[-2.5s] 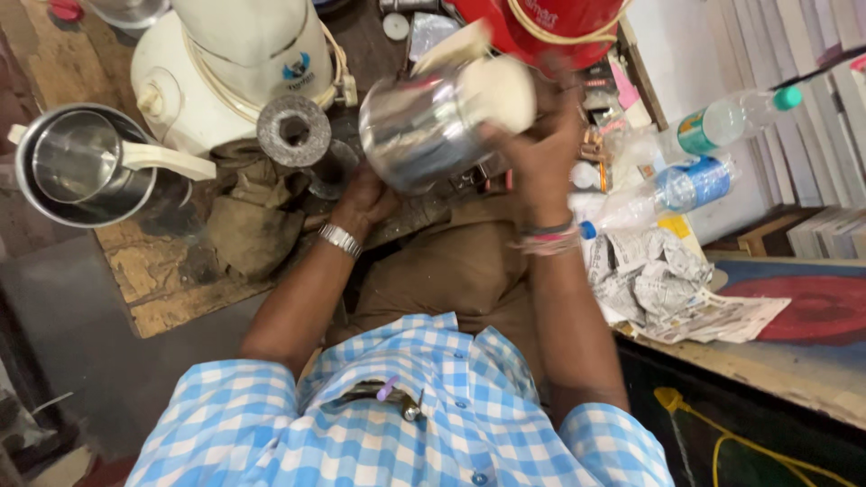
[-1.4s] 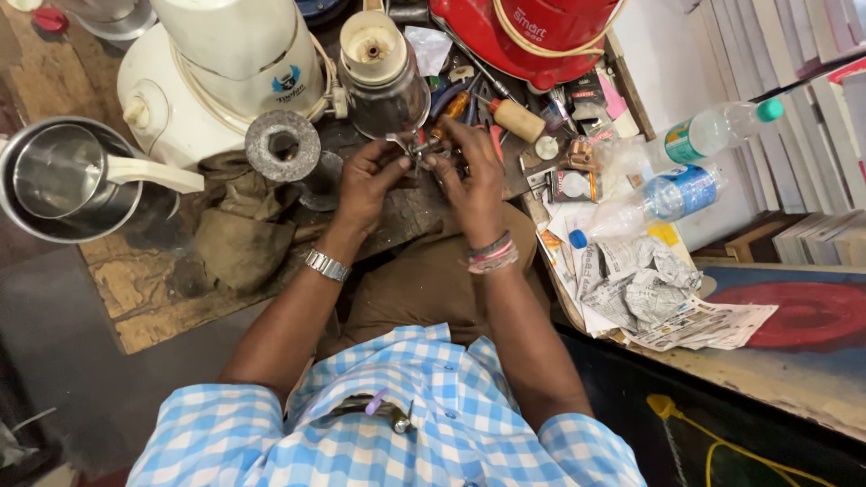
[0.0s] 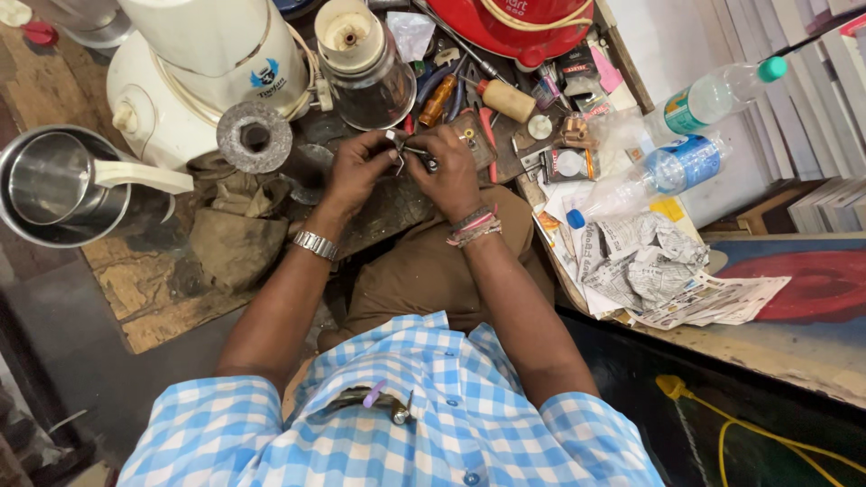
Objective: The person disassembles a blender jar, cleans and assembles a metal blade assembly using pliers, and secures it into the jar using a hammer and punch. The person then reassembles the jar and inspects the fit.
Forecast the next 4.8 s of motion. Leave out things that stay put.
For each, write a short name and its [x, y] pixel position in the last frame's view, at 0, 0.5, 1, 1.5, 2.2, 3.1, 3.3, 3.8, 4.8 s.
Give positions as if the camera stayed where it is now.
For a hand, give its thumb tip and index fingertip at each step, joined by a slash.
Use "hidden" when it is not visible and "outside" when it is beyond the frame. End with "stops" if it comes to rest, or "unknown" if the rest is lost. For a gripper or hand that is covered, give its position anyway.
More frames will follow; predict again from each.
cross-shaped metal blade: [396, 149] [399, 153] [380, 138] [398, 143] [361, 211] [375, 187] [361, 193] [362, 193] [425, 160]
metal blade shaft: [414, 150] [416, 157] [396, 135] [415, 142] [376, 206] [388, 181] [376, 186] [376, 186] hidden
left hand: [400, 151]/[405, 134] [396, 156]/[400, 137] [379, 140]/[380, 121] [394, 144]/[398, 129] [350, 210]/[356, 216] [367, 189]/[363, 181] [353, 194]/[349, 186] [353, 193]/[349, 187] [408, 148]/[398, 132]
right hand: [409, 156]/[412, 141] [415, 160]/[426, 151] [457, 141]/[463, 124] [435, 149]/[437, 134] [451, 139]/[452, 129] [429, 151]/[428, 138] [435, 158]/[467, 112] [491, 136]/[491, 121] [407, 186]/[417, 140]

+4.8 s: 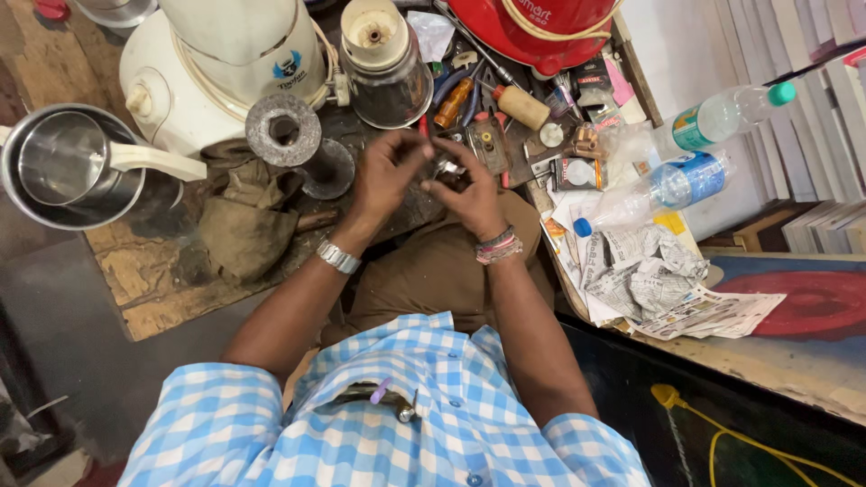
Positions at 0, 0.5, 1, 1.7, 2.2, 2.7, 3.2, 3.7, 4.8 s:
steel blender jar with cream base: [384, 65] [391, 63] [242, 90] [300, 125] [291, 147] stops
cross-shaped metal blade: [444, 162] [479, 153] [486, 158] [441, 153] [445, 159] [443, 162] [480, 203] [441, 232] [381, 284]
olive-brown rag: [246, 219] [246, 219] [246, 219] [246, 219] [235, 206] [228, 198] [411, 216] [418, 216] [375, 272]
left hand: [428, 149]/[418, 132] [419, 29]/outside [272, 140]/[65, 107] [320, 144]/[239, 64] [197, 145]/[137, 124] [249, 219]/[248, 200] [396, 231]/[410, 220] [422, 221]/[428, 203] [368, 254]/[383, 235]
right hand: [425, 187]/[437, 142] [466, 151]/[474, 136] [476, 147]/[482, 135] [447, 161]/[453, 144] [448, 168]/[456, 152] [450, 177]/[456, 162] [494, 217]/[497, 206] [446, 245]/[454, 225] [409, 169]/[413, 160]

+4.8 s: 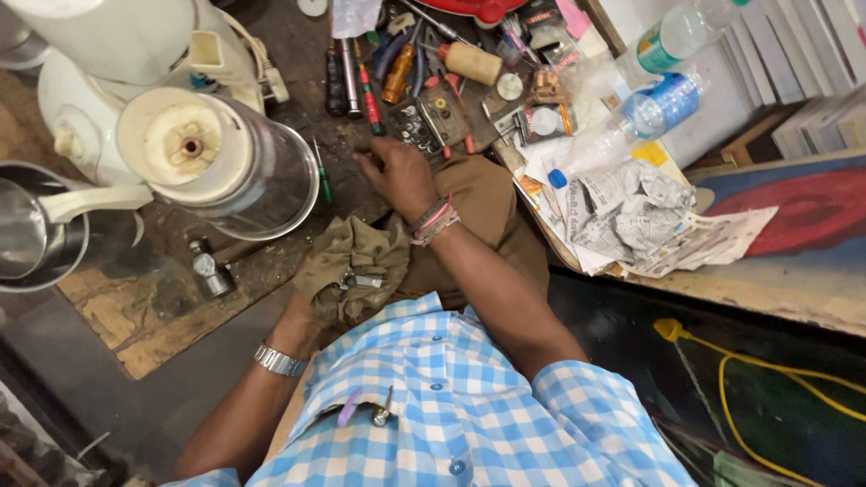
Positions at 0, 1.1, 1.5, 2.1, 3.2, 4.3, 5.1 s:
cross-shaped metal blade: [357, 280] [360, 285] [359, 281] [355, 280] [391, 167] hidden hidden
olive-brown rag: [352, 268] [359, 271] [359, 267] [356, 269] [375, 155] [402, 145] [394, 152]
red-handled pliers: [444, 92] [444, 92] [444, 92] [464, 82] [520, 170] [482, 196] [473, 213]
left hand: [337, 253]/[349, 230] [341, 254]/[361, 244] [341, 253]/[362, 243] [336, 249]/[358, 241] [348, 143]/[367, 123] [406, 134]/[404, 115] [406, 148]/[401, 127]
right hand: [360, 157]/[362, 147] [469, 126]/[475, 107] [467, 136]/[470, 118] [496, 102]/[500, 82] [515, 258]/[511, 220] [524, 221]/[495, 188] [515, 255]/[479, 213]

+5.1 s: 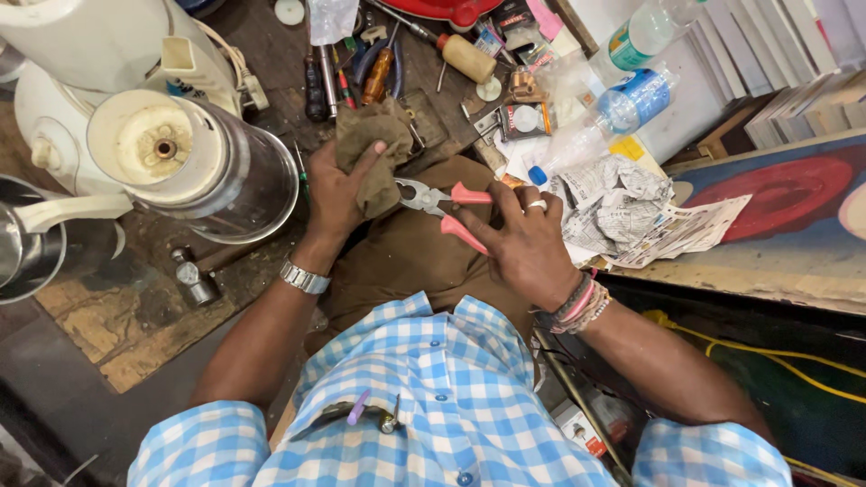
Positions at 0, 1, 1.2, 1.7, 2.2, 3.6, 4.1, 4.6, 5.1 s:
cross-shaped metal blade: hidden hidden hidden [377, 173] [355, 174] hidden hidden hidden hidden
olive-brown rag: [372, 152] [351, 127] [360, 129] [361, 161] [357, 171] [352, 203] [368, 186] [369, 186] [362, 181]
red-handled pliers: [449, 206] [444, 172] [445, 173] [486, 185] [444, 92] [434, 94] stops
left hand: [383, 146]/[377, 126] [352, 116]/[356, 98] [364, 118]/[364, 102] [336, 148]/[349, 130] [324, 170]/[345, 151] [350, 203]/[354, 174] [366, 183]/[368, 161] [366, 178]/[371, 160] [360, 178]/[364, 153]
right hand: [495, 248]/[458, 208] [490, 196]/[463, 157] [488, 203]/[465, 166] [500, 240]/[483, 213] [478, 131]/[467, 103] [391, 226]/[383, 201] [397, 200]/[407, 192] [399, 198]/[409, 187] [397, 203]/[395, 170]

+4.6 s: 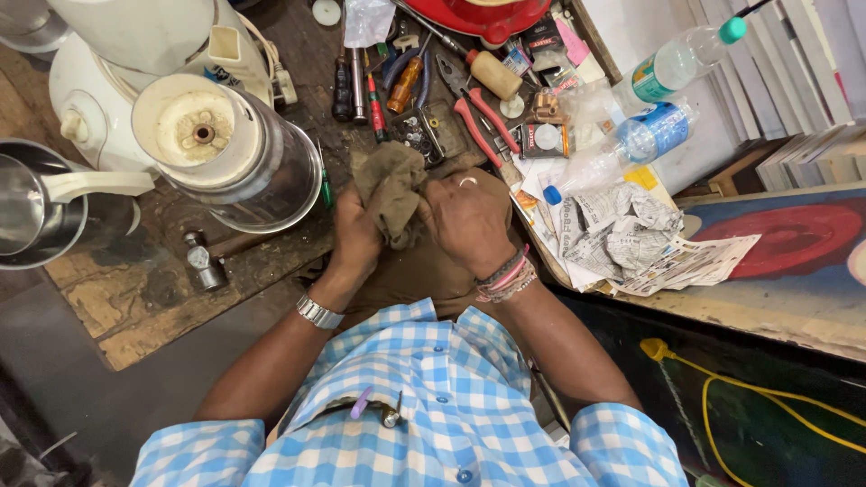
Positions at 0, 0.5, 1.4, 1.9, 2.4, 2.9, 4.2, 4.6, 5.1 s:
metal blade shaft: hidden hidden [386, 183] [412, 169] [402, 210] [390, 252] [386, 221] [365, 203] [378, 177]
olive-brown rag: [391, 189] [385, 183] [387, 179] [391, 173] [391, 176] [371, 242] [187, 237] stops
left hand: [389, 181]/[396, 164] [384, 180]/[389, 157] [352, 167]/[385, 156] [363, 173]/[382, 152] [405, 214]/[401, 188] [373, 242]/[375, 222] [385, 236]/[385, 216] [370, 219]/[355, 197] [386, 189]/[374, 172]
right hand: [419, 203]/[430, 194] [419, 209]/[420, 176] [472, 121]/[472, 96] [429, 159]/[426, 148] [426, 205]/[429, 193] [415, 263]/[396, 252] [399, 232]/[389, 223] [375, 267]/[365, 255] [435, 142]/[433, 124]

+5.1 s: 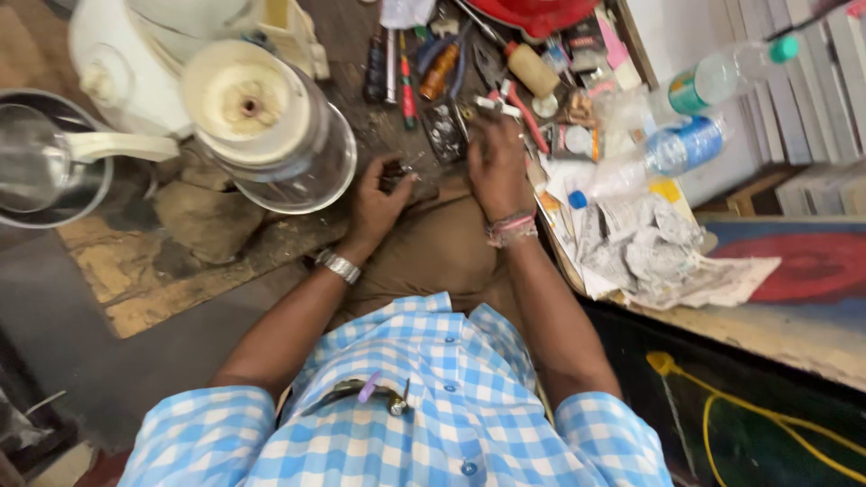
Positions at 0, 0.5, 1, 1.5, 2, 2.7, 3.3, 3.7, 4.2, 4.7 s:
metal blade shaft: [406, 165] [397, 156] [395, 157] [382, 195] [327, 214] [330, 217] [390, 162] stops
small clear plastic packet: [407, 12] [407, 12] [407, 12] [407, 12] [407, 12] [407, 12] [407, 12] [407, 12] outside outside
left hand: [414, 178]/[403, 160] [401, 170]/[390, 152] [402, 173]/[385, 154] [385, 210]/[372, 188] [332, 221]/[316, 208] [335, 225]/[319, 211] [394, 175]/[383, 156] [395, 170]/[383, 153] stops
right hand: [474, 136]/[474, 118] [451, 148]/[449, 133] [439, 148]/[435, 133] [453, 153]/[450, 144] [470, 157]/[469, 149] [465, 171]/[463, 160] [400, 58]/[407, 46] outside outside [407, 158]/[398, 139]

